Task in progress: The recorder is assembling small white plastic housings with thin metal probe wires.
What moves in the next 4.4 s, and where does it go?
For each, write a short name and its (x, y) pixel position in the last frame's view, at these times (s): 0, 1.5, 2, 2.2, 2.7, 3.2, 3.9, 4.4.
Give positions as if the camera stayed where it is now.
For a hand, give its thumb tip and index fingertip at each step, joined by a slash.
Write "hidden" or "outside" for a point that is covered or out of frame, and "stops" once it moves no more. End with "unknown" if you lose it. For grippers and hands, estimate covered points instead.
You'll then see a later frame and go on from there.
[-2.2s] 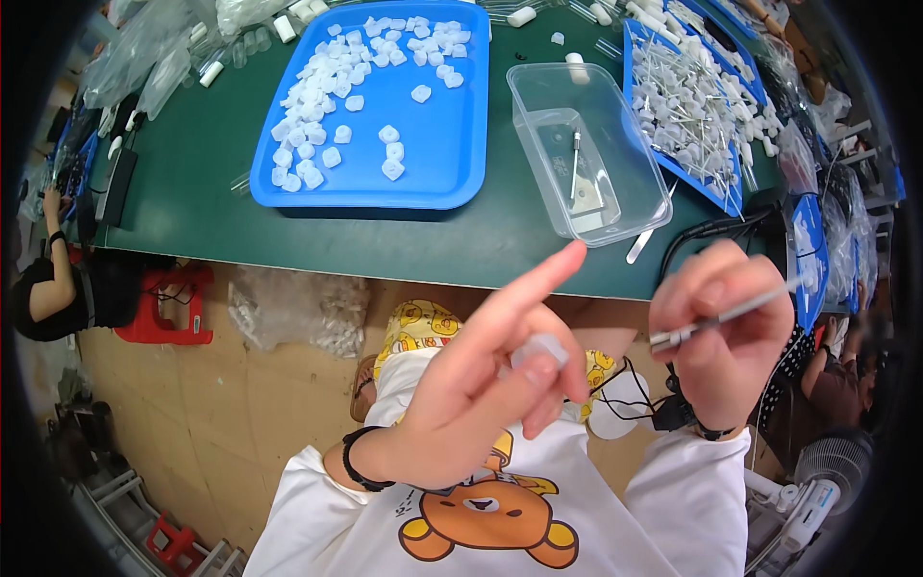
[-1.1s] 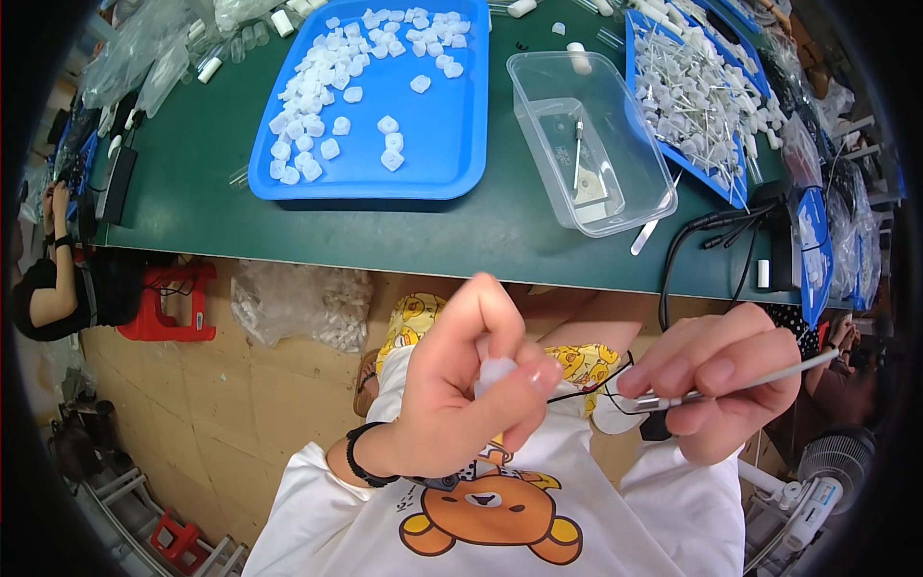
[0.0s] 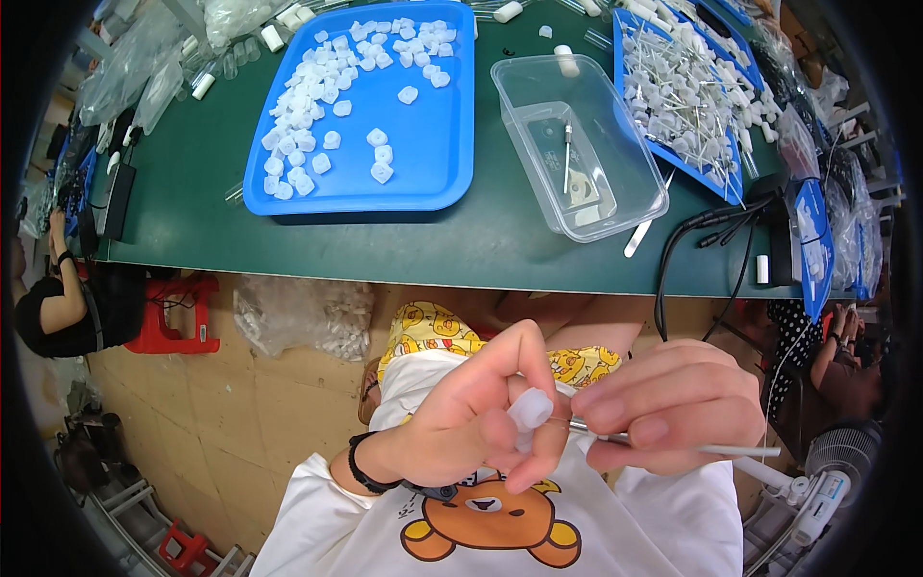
metal probe with thin white stem: (666, 444) (652, 458) (656, 457) (656, 450) (634, 451) (642, 343) (604, 316) (616, 321)
small white plastic housing: (531, 408) (527, 412) (528, 422) (525, 421) (529, 403) (551, 394) (555, 382) (549, 382)
small white plastic housing: (524, 440) (512, 447) (511, 459) (510, 460) (523, 445) (529, 429) hidden hidden
left hand: (511, 409)/(540, 399) (481, 386)/(542, 420) (485, 379)/(540, 439) (483, 377)/(535, 442) (493, 375)/(544, 427) (509, 355)/(569, 401) (532, 390)/(527, 404) (541, 379)/(543, 384)
right hand: (583, 455)/(636, 426) (566, 457)/(604, 442) (583, 462)/(601, 443) (585, 460)/(597, 438) (574, 447)/(598, 426) (591, 376)/(616, 345) (588, 321)/(586, 318) (584, 357)/(578, 331)

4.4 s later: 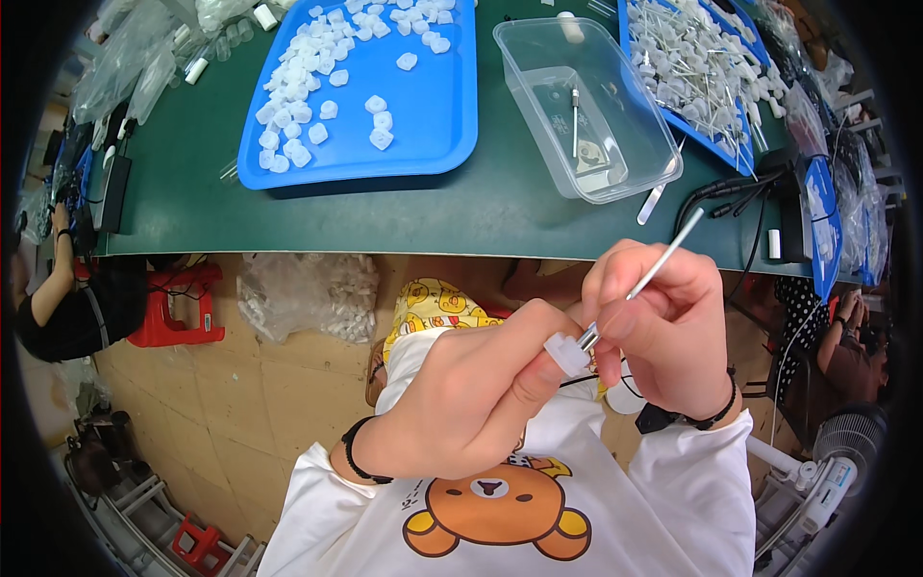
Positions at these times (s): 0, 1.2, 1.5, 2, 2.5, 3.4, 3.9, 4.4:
metal probe with thin white stem: (575, 123) (575, 123) (575, 123) (607, 149) (703, 254) (664, 365) (659, 451) (640, 459)
small white plastic housing: hidden (390, 268) (404, 269) (467, 290) (468, 322) (514, 367) (518, 405) (516, 402)
small white plastic housing: hidden (393, 298) (407, 295) (454, 331) (434, 333) (416, 389) (423, 396) (428, 394)
left hand: (558, 350)/(558, 356) (371, 258)/(390, 227) (379, 260)/(411, 217) (439, 292)/(482, 250) (491, 341)/(510, 291) (499, 400)/(489, 322) (510, 462)/(505, 372) (505, 430)/(526, 361)
right hand: (605, 324)/(597, 295) (737, 67)/(721, 39) (626, 104)/(606, 86) (603, 105)/(584, 91) (697, 268)/(718, 231) (629, 413)/(678, 366) (590, 465)/(707, 427) (574, 461)/(642, 449)

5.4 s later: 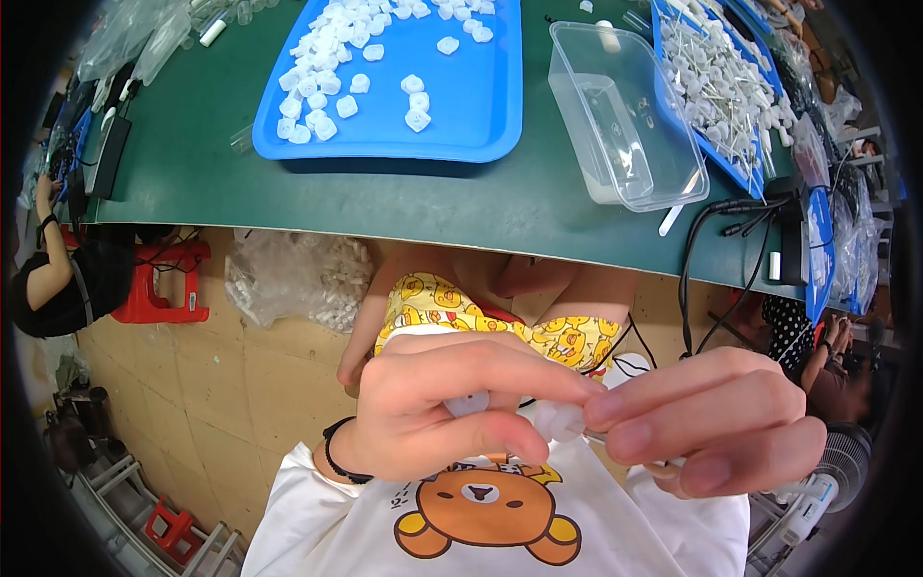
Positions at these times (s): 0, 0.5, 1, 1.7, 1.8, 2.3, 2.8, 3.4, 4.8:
metal probe with thin white stem: (678, 463) (675, 456) (702, 438) (663, 435) (658, 431) (668, 364) (615, 270) (622, 275) (802, 134)
small white plastic housing: (558, 420) (559, 428) (559, 426) (554, 394) (553, 392) (557, 364) (571, 351) (573, 355) (771, 113)
small white plastic housing: (466, 402) (469, 409) (470, 400) (472, 389) (472, 387) (474, 374) (497, 386) (505, 389) hidden
left hand: (545, 496)/(566, 387) (542, 475)/(568, 398) (547, 491)/(550, 406) (548, 423)/(566, 362) (548, 418)/(565, 358) (547, 382)/(578, 336) (560, 368)/(588, 361) (559, 367)/(585, 365) (414, 192)/(435, 201)
right hand: (630, 471)/(689, 465) (647, 475)/(681, 453) (681, 460)/(688, 433) (633, 451)/(670, 424) (632, 443)/(665, 420) (621, 385)/(643, 349) (615, 282)/(605, 254) (618, 286)/(611, 253) (782, 128)/(781, 116)

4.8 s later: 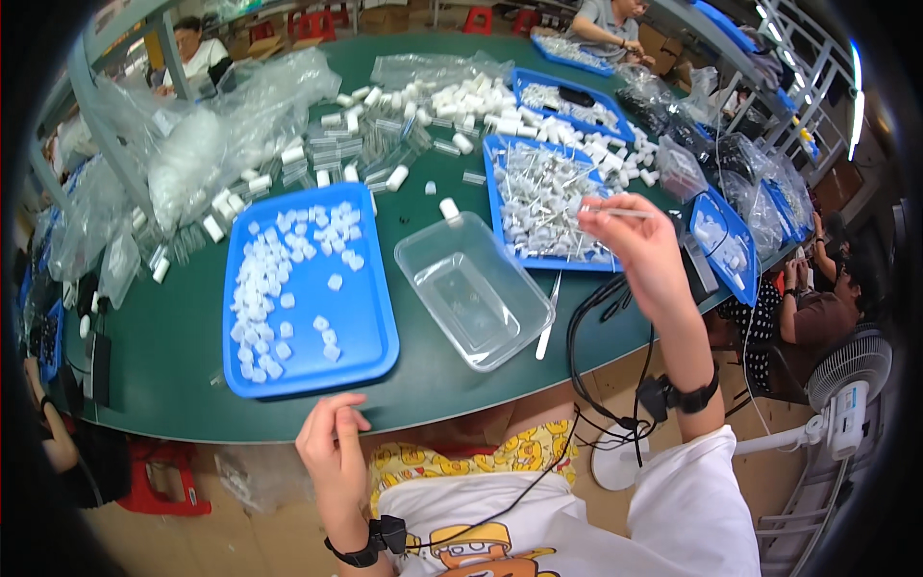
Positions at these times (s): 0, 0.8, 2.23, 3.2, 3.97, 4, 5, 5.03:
blue tray of assembled probes: (551, 203) (551, 203) (545, 212) (550, 202) (554, 199) (554, 197) (586, 103) (586, 95)
left hand: (343, 405)/(359, 405) (351, 389)/(350, 401) (356, 399)/(350, 410) (352, 398)/(349, 409) (357, 384)/(355, 401) stops
right hand: (600, 218)/(598, 206) (594, 220)/(589, 226) (535, 141)/(543, 146) (590, 142)/(588, 171) (586, 246)/(571, 242) (585, 243)/(570, 240) (626, 145)/(610, 137) (626, 135)/(611, 129)

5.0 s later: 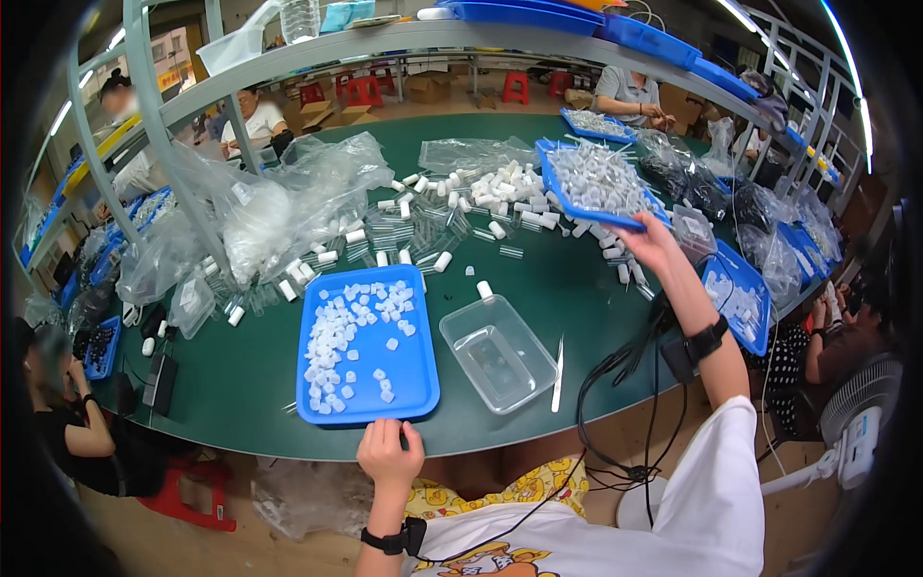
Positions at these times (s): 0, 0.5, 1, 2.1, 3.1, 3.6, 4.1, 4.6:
small white plastic housing: hidden hidden hidden hidden hidden hidden (365, 455) (266, 490)
blue tray of assembled probes: (598, 182) (575, 144) (555, 135) (553, 133) (544, 132) stops
clear open plastic container: (498, 353) (498, 353) (498, 353) (498, 353) (498, 353) (513, 345) (382, 358) (236, 420)
left hand: (403, 427)/(399, 432) (399, 440)/(392, 448) (393, 450)/(381, 464) (387, 460)/(379, 466) (409, 437)/(398, 449) (412, 432)/(403, 443) (330, 425)/(378, 394) (232, 471)/(253, 449)
right hand: (633, 216)/(621, 210) (590, 157)/(583, 155) (556, 147)/(554, 145) (553, 135)/(555, 139) (527, 451)/(512, 430) (527, 419)/(501, 403) (462, 445)/(441, 437) (213, 142)/(201, 121)

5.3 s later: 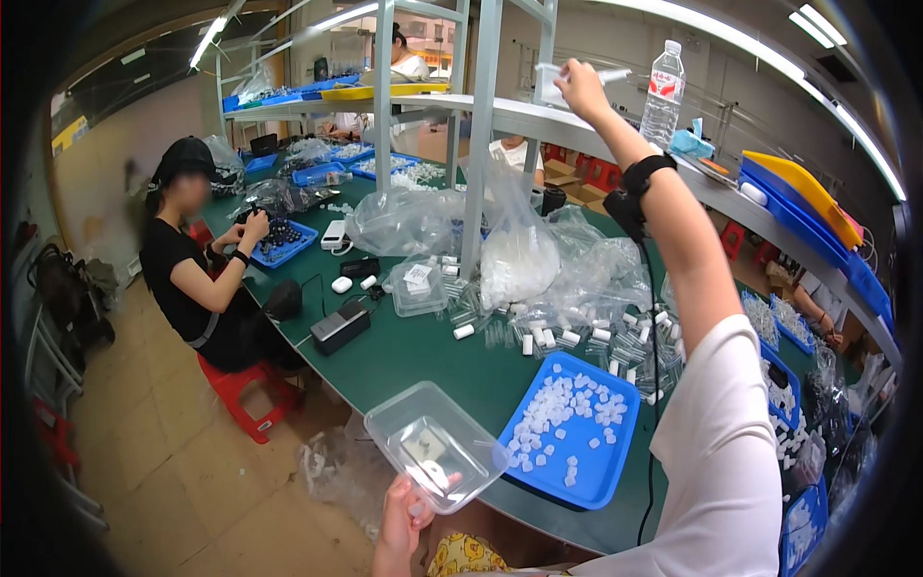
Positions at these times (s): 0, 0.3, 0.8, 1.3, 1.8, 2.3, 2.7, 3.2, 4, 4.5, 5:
small white plastic housing: (417, 508) (439, 453) (492, 466) hidden hidden hidden hidden hidden hidden (447, 424) hidden
clear open plastic container: (436, 446) (470, 375) (523, 385) (516, 399) (557, 344) (571, 120) (549, 81) (590, 111) (606, 118) stops
translucent plastic container with loose lid: (568, 85) (553, 118) (550, 365) (537, 372) (578, 324) (578, 109) (558, 71) (595, 100) (610, 110) stops
left hand: (404, 479)/(432, 470) (429, 411)/(462, 407) (489, 423)/(513, 424) (479, 430)/(510, 424) (461, 417)/(457, 414) (459, 424)/(454, 425) (459, 425)/(455, 429) (460, 427)/(456, 433) (452, 431)/(451, 425) (447, 412)/(441, 391) (466, 431)/(465, 414)
right hand: (555, 82)/(564, 72) (565, 125)/(573, 109) (585, 445)/(588, 427) (572, 474)/(561, 446) (575, 382)/(583, 361) (554, 117)/(558, 102) (522, 58)/(535, 53) (557, 103)/(556, 83) (471, 575)/(476, 561) outside/(610, 575) (702, 538)/(710, 530)

